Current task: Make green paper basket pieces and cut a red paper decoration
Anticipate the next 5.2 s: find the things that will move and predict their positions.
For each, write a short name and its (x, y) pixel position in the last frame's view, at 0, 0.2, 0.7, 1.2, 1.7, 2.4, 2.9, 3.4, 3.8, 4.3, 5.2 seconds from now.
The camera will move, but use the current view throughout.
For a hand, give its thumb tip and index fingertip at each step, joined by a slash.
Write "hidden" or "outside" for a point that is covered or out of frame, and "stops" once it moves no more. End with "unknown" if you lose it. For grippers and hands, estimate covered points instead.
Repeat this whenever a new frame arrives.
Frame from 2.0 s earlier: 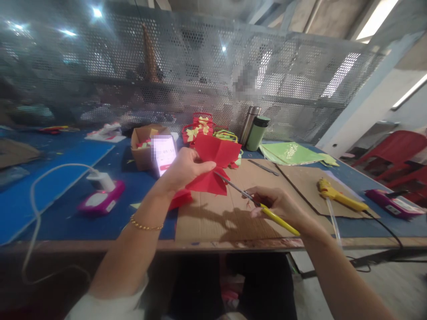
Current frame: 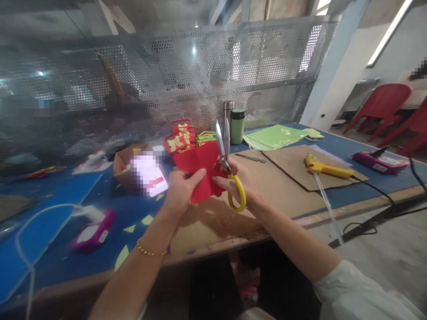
red paper sheet: (199, 170) (202, 170) (206, 168) (207, 166) (200, 166) (159, 154) (170, 157) (172, 158) (169, 158) (162, 155) (164, 151)
yellow-handled scissors: (229, 171) (233, 171) (228, 174) (223, 176) (217, 181) (221, 185) (223, 185) (222, 184) (223, 183) (221, 186) (219, 187)
left hand: (209, 170)/(205, 175) (213, 172)/(209, 172) (211, 170)/(207, 174) (214, 174)/(216, 176) (213, 173)/(208, 180) (164, 156)/(159, 163) (175, 161)/(169, 168) (178, 161)/(171, 169) (175, 161)/(168, 167) (168, 158)/(164, 166) (171, 153)/(169, 161)

